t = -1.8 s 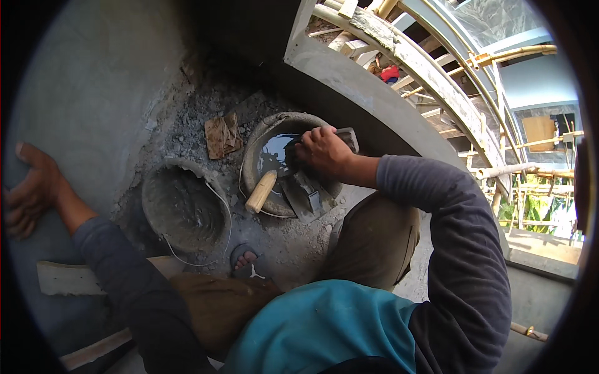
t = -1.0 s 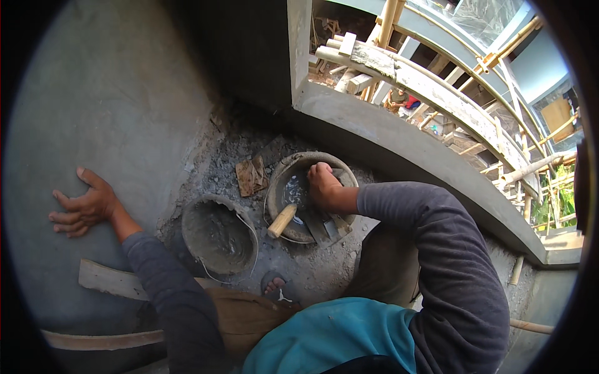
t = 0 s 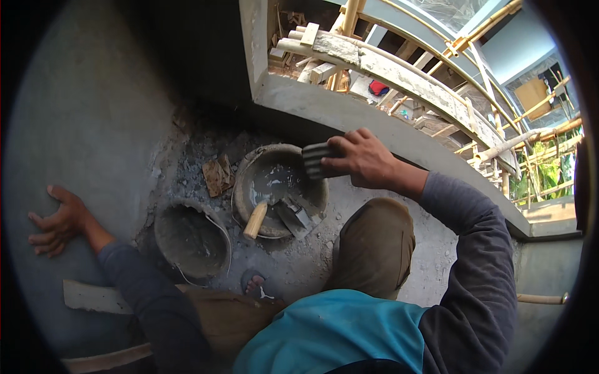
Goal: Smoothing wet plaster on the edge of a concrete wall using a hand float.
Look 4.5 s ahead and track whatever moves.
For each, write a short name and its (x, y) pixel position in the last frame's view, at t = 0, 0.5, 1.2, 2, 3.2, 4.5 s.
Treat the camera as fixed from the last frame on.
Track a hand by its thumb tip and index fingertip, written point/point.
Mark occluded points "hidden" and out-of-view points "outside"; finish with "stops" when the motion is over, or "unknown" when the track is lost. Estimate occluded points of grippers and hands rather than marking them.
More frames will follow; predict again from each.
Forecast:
dark rectangular sponge hand float: (328, 159) (284, 145) (277, 181) (284, 155) outside outside
left hand: (51, 176)/(34, 204) (42, 165)/(27, 200) (46, 171)/(31, 199) (47, 153)/(28, 190) (55, 199)/(32, 235) (55, 197)/(33, 233)
right hand: (347, 170)/(328, 157) (299, 139)/(276, 138) (288, 190)/(269, 167) (290, 140)/(267, 136) outside outside

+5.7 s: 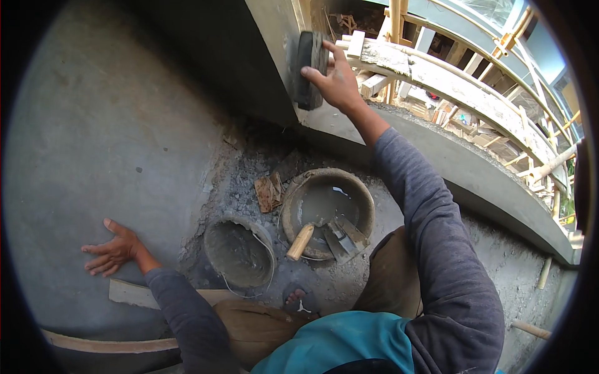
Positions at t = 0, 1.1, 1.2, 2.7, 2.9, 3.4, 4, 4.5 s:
dark rectangular sponge hand float: (310, 70) (294, 42) (288, 45) (305, 32) outside outside outside (307, 61)
right hand: (303, 69)/(325, 44) (289, 36)/(311, 4) (272, 21)/outside (294, 29)/(321, 3) outside outside unknown

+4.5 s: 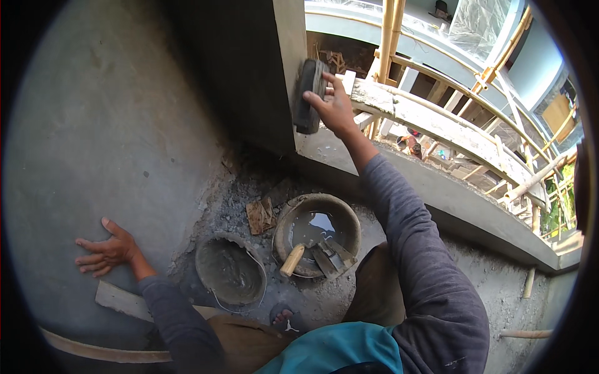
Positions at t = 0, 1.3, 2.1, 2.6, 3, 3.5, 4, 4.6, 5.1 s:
dark rectangular sponge hand float: (310, 96) (306, 125) outside outside outside outside (286, 6) (282, 21) (274, 36)
right hand: (305, 94)/(323, 77) (308, 114)/(318, 106) outside outside unknown

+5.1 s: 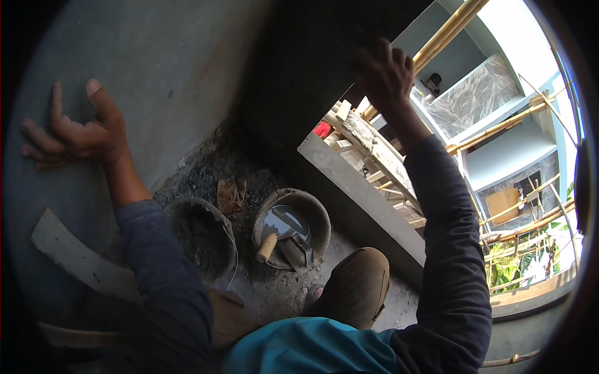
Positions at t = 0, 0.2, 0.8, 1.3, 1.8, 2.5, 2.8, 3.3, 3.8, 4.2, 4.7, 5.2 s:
dark rectangular sponge hand float: (365, 54) (440, 25) (383, 43) (358, 74) (307, 149) (468, 146) (448, 35) (419, 2) (397, 19) (468, 63) (461, 4) hidden
left hand: (101, 77)/(71, 82) (97, 81)/(67, 87) (92, 81)/(57, 88) (87, 79)/(52, 85) (166, 144)/(148, 128) outside/(173, 324) outside/(117, 360) unknown
right hand: (368, 63)/(358, 44) (430, 9)/outside (392, 36)/(398, 38) (363, 69)/(371, 68) (315, 141)/(317, 145) (485, 132)/(449, 139) (456, 26)/(440, 41) outside/(420, 13) (403, 13)/(402, 29) (476, 88)/(463, 44) (463, 14)/outside unknown

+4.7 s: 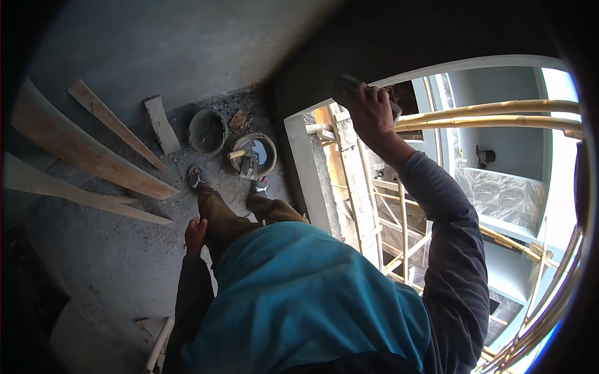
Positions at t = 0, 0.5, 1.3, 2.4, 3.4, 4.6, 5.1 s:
dark rectangular sponge hand float: (365, 96) (421, 46) (473, 51) (536, 47) (395, 76) (428, 98) (277, 168)
left hand: (205, 218)/(197, 215) (191, 218)/(184, 217) (163, 190)/(158, 185) (157, 186)/(151, 185) (181, 213)/(172, 212) (203, 195)/(198, 198) (210, 224)/(196, 213)
right hand: (356, 103)/(351, 89) (407, 51)/(403, 25) (448, 63)/(458, 38) unknown

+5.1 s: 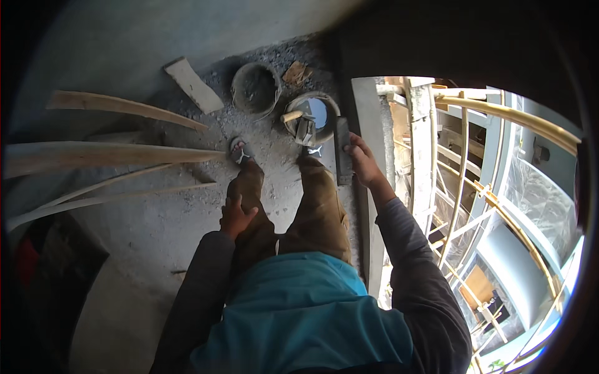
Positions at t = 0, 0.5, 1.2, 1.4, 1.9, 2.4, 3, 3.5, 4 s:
dark rectangular sponge hand float: (343, 151) (322, 114) (294, 143) (275, 144) (284, 111) outside hidden hidden hidden
left hand: (257, 204)/(242, 189) (247, 215)/(233, 207) (268, 175)/(269, 166) (254, 130)/(287, 127) (254, 97)/(313, 92) unknown
right hand: (354, 141)/(353, 129) (312, 117)/(318, 107) (307, 132)/(299, 136) (301, 143)/(282, 140) (375, 160)/(383, 117) (379, 186)/(382, 178) (376, 165)/(377, 162) (383, 171)/(386, 171) (399, 183)/(403, 179)

